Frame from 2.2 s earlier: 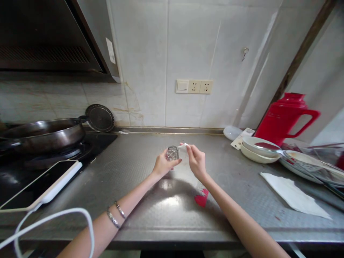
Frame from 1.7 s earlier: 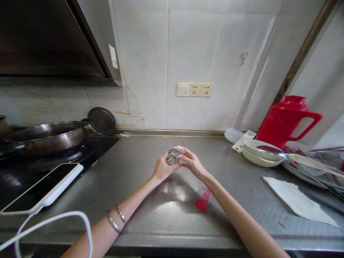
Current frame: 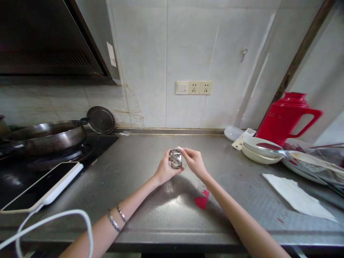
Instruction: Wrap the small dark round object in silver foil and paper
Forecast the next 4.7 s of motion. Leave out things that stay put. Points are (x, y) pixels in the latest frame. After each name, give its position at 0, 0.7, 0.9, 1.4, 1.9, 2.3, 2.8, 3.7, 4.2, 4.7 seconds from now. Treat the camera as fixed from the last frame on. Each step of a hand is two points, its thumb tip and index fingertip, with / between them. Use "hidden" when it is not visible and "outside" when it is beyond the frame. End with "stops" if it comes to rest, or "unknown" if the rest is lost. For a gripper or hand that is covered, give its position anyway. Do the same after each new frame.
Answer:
small thin white paper sheet: (179, 149) (178, 150) (181, 147) (174, 153) (179, 149) (177, 151) (173, 152) (174, 151) (171, 157) (180, 149)
right hand: (180, 150)/(176, 149) (182, 151)/(176, 150) (182, 149)/(177, 148) (177, 156)/(171, 155) (182, 151)/(176, 150) (177, 153)/(172, 151) (176, 159)/(169, 155) (177, 154)/(172, 151) (175, 164)/(167, 160) (184, 150)/(178, 149)

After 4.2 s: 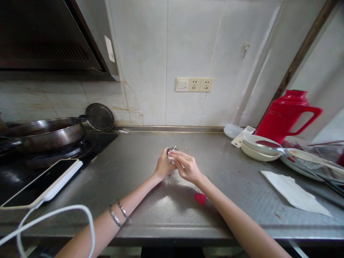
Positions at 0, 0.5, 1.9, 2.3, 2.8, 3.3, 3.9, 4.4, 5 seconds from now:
small thin white paper sheet: (171, 154) (180, 146) (173, 149) (171, 155) (184, 142) (177, 148) (174, 150) (179, 146) (173, 145)
left hand: (180, 163)/(174, 152) (185, 167)/(177, 150) (185, 166)/(179, 154) (179, 161)/(178, 155) (182, 161)/(177, 155) (182, 160)/(178, 155) (180, 156)/(177, 153) (183, 160)/(179, 157) (180, 155)/(179, 155)
right hand: (175, 161)/(167, 157) (184, 147)/(178, 146) (180, 153)/(173, 148) (176, 162)/(167, 159) (188, 147)/(181, 142) (180, 151)/(175, 148) (179, 156)/(171, 152) (183, 146)/(176, 145) (175, 166)/(172, 144)

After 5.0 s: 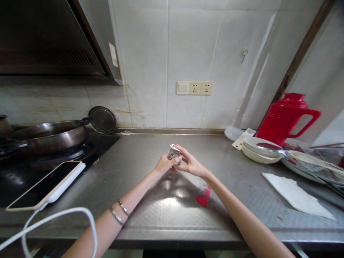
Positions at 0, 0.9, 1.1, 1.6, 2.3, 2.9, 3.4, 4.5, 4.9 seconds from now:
small thin white paper sheet: (175, 148) (178, 147) (176, 147) (179, 150) (173, 152) (179, 150) (174, 155) (182, 148) (178, 152)
left hand: (182, 157)/(180, 158) (183, 166)/(176, 150) (183, 165)/(174, 150) (184, 170)/(176, 151) (183, 166)/(172, 151) (184, 169)/(176, 151) (185, 168)/(176, 153) (184, 164)/(173, 152) (182, 163)/(172, 153)
right hand: (176, 168)/(173, 147) (174, 161)/(174, 147) (178, 154)/(174, 147) (181, 151)/(177, 153) (177, 160)/(171, 156) (182, 153)/(177, 151) (177, 161)/(171, 159) (186, 151)/(181, 148) (181, 156)/(174, 153)

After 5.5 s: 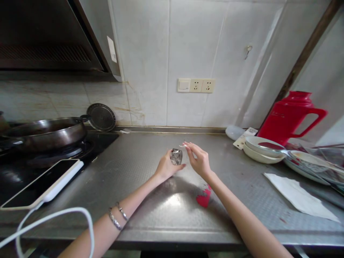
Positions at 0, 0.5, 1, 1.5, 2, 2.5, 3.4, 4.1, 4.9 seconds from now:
small thin white paper sheet: (184, 145) (174, 155) (173, 162) (179, 149) (171, 159) (183, 147) (183, 151) (179, 150) (184, 150)
left hand: (185, 165)/(176, 152) (182, 165)/(176, 155) (181, 164)/(174, 153) (187, 166)/(176, 156) (180, 163)/(173, 154) (185, 164)/(174, 154) (182, 159)/(172, 152) (183, 158)/(179, 156) (184, 171)/(177, 147)
right hand: (188, 150)/(182, 146) (178, 162)/(171, 155) (178, 164)/(172, 165) (184, 151)/(178, 149) (175, 164)/(168, 162) (187, 150)/(181, 148) (189, 150)/(184, 152) (175, 169)/(175, 148) (177, 157)/(178, 147)

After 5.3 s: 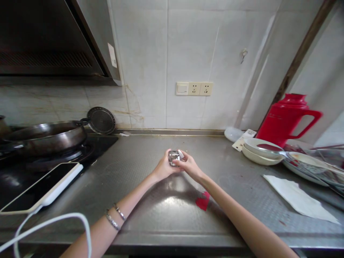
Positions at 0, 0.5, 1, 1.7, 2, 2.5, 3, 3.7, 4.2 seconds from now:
small thin white paper sheet: (181, 154) (182, 154) (178, 153) (175, 155) (185, 145) (170, 155) (174, 155) (174, 152) (167, 161)
left hand: (183, 170)/(172, 149) (184, 170)/(175, 152) (183, 171)/(175, 154) (180, 167)/(171, 153) (181, 170)/(173, 153) (182, 171)/(179, 158) (183, 171)/(179, 156) (182, 167)/(175, 153) (176, 163)/(172, 153)
right hand: (174, 161)/(174, 154) (183, 150)/(178, 151) (180, 156)/(175, 153) (179, 160)/(173, 158) (188, 146)/(183, 146) (174, 157)/(168, 156) (178, 159)/(171, 161) (178, 157)/(172, 152) (174, 164)/(166, 162)

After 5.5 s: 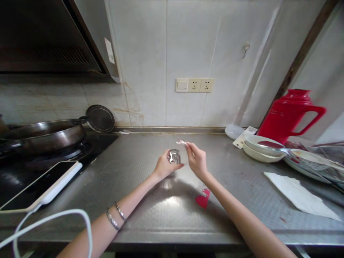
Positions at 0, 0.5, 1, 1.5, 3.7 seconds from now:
small thin white paper sheet: (182, 143) (172, 151) (184, 150) (176, 149) (171, 157)
left hand: (183, 165)/(175, 152) (180, 162)/(174, 150) (182, 158)/(174, 151) (181, 157)/(175, 151) (177, 164)/(174, 157)
right hand: (184, 148)/(180, 145) (177, 158)/(170, 152) (190, 145)/(184, 145) (181, 154)/(174, 150) (176, 162)/(167, 159)

